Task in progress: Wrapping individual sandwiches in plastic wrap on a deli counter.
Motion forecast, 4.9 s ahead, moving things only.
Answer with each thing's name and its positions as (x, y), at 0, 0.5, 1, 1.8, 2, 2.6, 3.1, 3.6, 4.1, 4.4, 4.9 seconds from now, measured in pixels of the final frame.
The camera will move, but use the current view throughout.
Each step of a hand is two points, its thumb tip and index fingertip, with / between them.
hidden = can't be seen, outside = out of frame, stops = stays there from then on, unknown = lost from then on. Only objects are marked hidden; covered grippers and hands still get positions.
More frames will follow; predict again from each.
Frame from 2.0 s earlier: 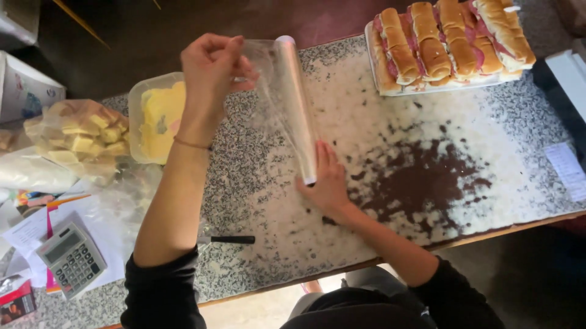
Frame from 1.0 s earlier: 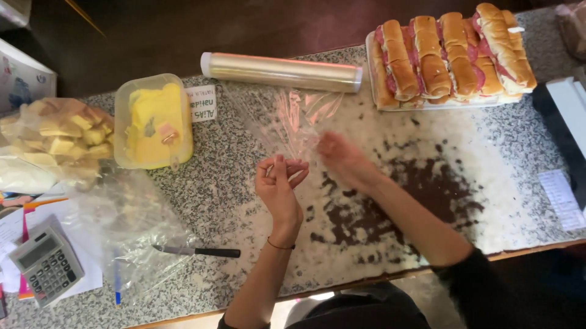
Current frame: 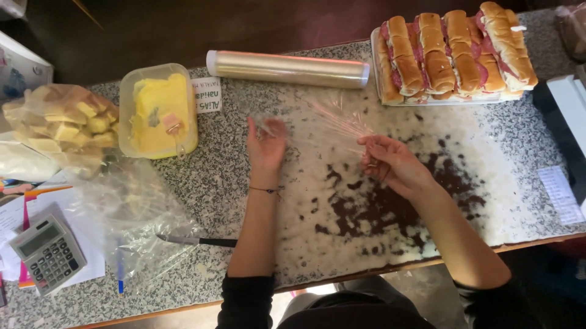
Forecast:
roll of plastic wrap: (287, 69) (291, 70) (296, 85) (305, 126) (306, 136) (302, 104) stops
long salami sandwich: (403, 55) (403, 55) (403, 55) (403, 55) (403, 55) (403, 55) (403, 55) (392, 62) (399, 57) (400, 52) (387, 75)
left hand: (251, 118)/(264, 121) (225, 134)/(218, 133) (228, 197)/(214, 194) (252, 302)/(251, 303) (307, 274)/(309, 269) (352, 307)/(365, 267) (338, 195)/(341, 195) (398, 17)/(378, 15) (408, 11)/(385, 7) (408, 2)/outside (370, 34)/(349, 21)
right hand: (368, 146)/(361, 143) (397, 111)/(385, 108) (426, 176)/(418, 158) (423, 248)/(426, 241) (369, 184)/(361, 164) (310, 91)/(306, 85) (402, 82)/(404, 75) (418, 99)/(414, 100) (417, 92)/(413, 97) (417, 90)/(415, 94) (435, 111)/(422, 101)

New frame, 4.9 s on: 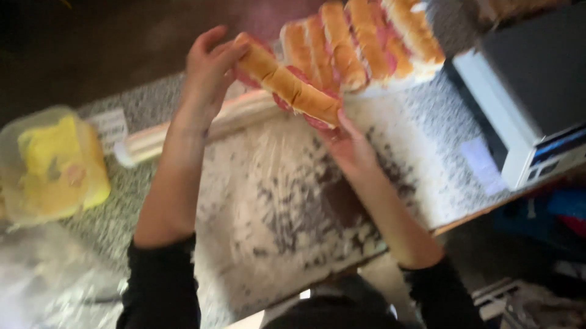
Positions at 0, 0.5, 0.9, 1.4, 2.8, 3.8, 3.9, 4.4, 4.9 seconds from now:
long salami sandwich: (287, 82) (243, 198) (254, 205) (253, 206) (255, 203) (255, 203) (255, 203) (244, 209) (253, 205)
left hand: (244, 48)/(225, 33) (188, 221)/(172, 210) (202, 229)/(177, 216) (202, 231)/(171, 221) (179, 308)/(180, 296) (171, 195)/(157, 202) (171, 195)/(157, 202) (191, 207)/(191, 198) (247, 214)/(247, 195)
right hand: (339, 114)/(328, 103) (286, 184)/(295, 167) (291, 190)/(301, 173) (290, 191)/(302, 176) (345, 214)/(337, 218) (296, 146)/(300, 145) (297, 147)/(302, 145) (275, 192)/(270, 183) (253, 212)/(248, 191)

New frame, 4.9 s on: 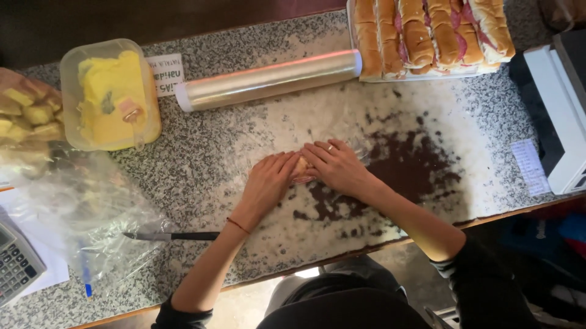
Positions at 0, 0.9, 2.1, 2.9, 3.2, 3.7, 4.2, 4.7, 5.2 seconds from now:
long salami sandwich: (301, 167) (304, 180) (303, 172) stops
black-handled knife: (172, 236) (172, 236) (172, 236) (239, 170) (268, 142) (231, 122) (296, 102) (425, 101) (423, 129)
left hand: (297, 174)/(299, 155) (292, 203)/(289, 174) (234, 192)/(228, 196) (148, 287)/(142, 281) (231, 205)/(229, 187) (253, 174)/(248, 151) (251, 171)/(248, 151) stops
right hand: (304, 172)/(301, 151) (318, 192)/(320, 161) (375, 152)/(373, 149) (226, 254)/(214, 241) (289, 151)/(269, 144) (232, 119)/(234, 120) (322, 99)/(291, 103) (463, 111)/(421, 100) (352, 109)/(358, 104)

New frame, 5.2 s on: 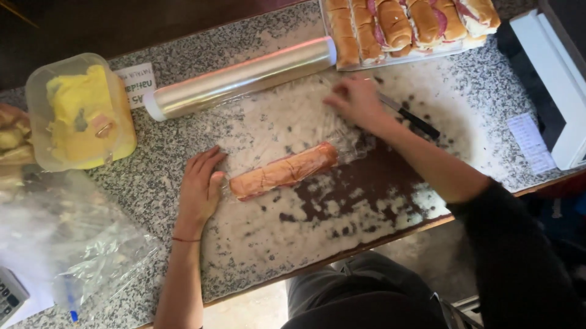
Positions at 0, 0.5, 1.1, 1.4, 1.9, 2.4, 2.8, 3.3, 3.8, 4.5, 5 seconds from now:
long salami sandwich: (284, 172) (284, 172) (284, 172) (284, 172) (284, 172) (284, 172) (288, 170) (282, 168) (274, 156) (276, 155) (286, 152)
left hand: (221, 173)/(225, 155) (246, 146)/(230, 110) (212, 178)/(202, 177) (218, 220)/(216, 224) (220, 232)/(223, 235) (186, 242)/(189, 232) (286, 188)/(280, 156) (320, 183)/(301, 128) (314, 147)/(287, 102) (312, 141)/(285, 103) (319, 177)/(290, 147)
right hand: (329, 100)/(335, 95) (321, 114)/(323, 105) (352, 131)/(358, 117) (362, 161)/(358, 163) (363, 158)/(358, 164) (376, 157)/(369, 149) (297, 182)/(286, 157) (318, 161)/(308, 132) (312, 155)/(306, 125) (294, 138)/(296, 120) (306, 133)/(313, 129)

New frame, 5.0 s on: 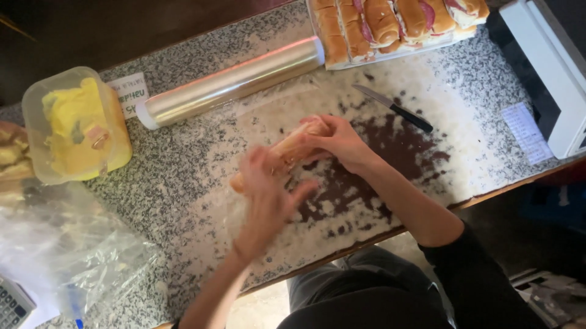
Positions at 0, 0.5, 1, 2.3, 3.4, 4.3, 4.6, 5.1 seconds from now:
long salami sandwich: (280, 154) (293, 171) (301, 169) (306, 175) (402, 115) (463, 102) stops
left hand: (313, 179)/(283, 150) (236, 167)/(248, 153) (322, 166)/(317, 145) (326, 179)/(316, 155) (362, 218)/(342, 149) (168, 146)/(154, 152) (180, 127)/(165, 140) (172, 125)/(176, 137)
right hand: (298, 136)/(306, 131) (332, 172)/(330, 155) (305, 176)/(299, 117) (287, 158)/(271, 137) (397, 86)/(395, 83) (323, 88)/(330, 80) (318, 81)/(324, 78) (313, 79)/(317, 80)

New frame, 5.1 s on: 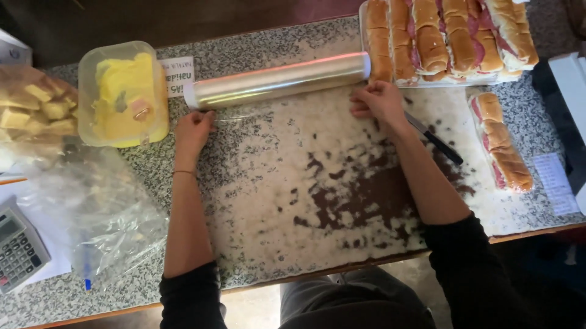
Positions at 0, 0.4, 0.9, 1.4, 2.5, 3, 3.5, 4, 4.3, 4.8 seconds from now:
roll of plastic wrap: (277, 80) (273, 75) (272, 68) (272, 40) (279, 57) stops
left hand: (213, 110)/(213, 123) (202, 106)/(210, 115) (179, 72)/(180, 74) (163, 123)/(124, 110) (233, 299)/(228, 294) (283, 112)/(276, 83) (283, 86)/(271, 52) (341, 84)/(336, 56) (344, 81)/(339, 61) (380, 73)/(375, 57)
right hand: (356, 92)/(359, 94) (361, 82)/(371, 76) (383, 41)/(398, 37) (453, 85)/(480, 76) (428, 259)/(417, 248) (390, 246)/(387, 223) (424, 230)/(421, 220) (438, 57)/(430, 62) (432, 51)/(428, 55) (449, 32)/(430, 39)

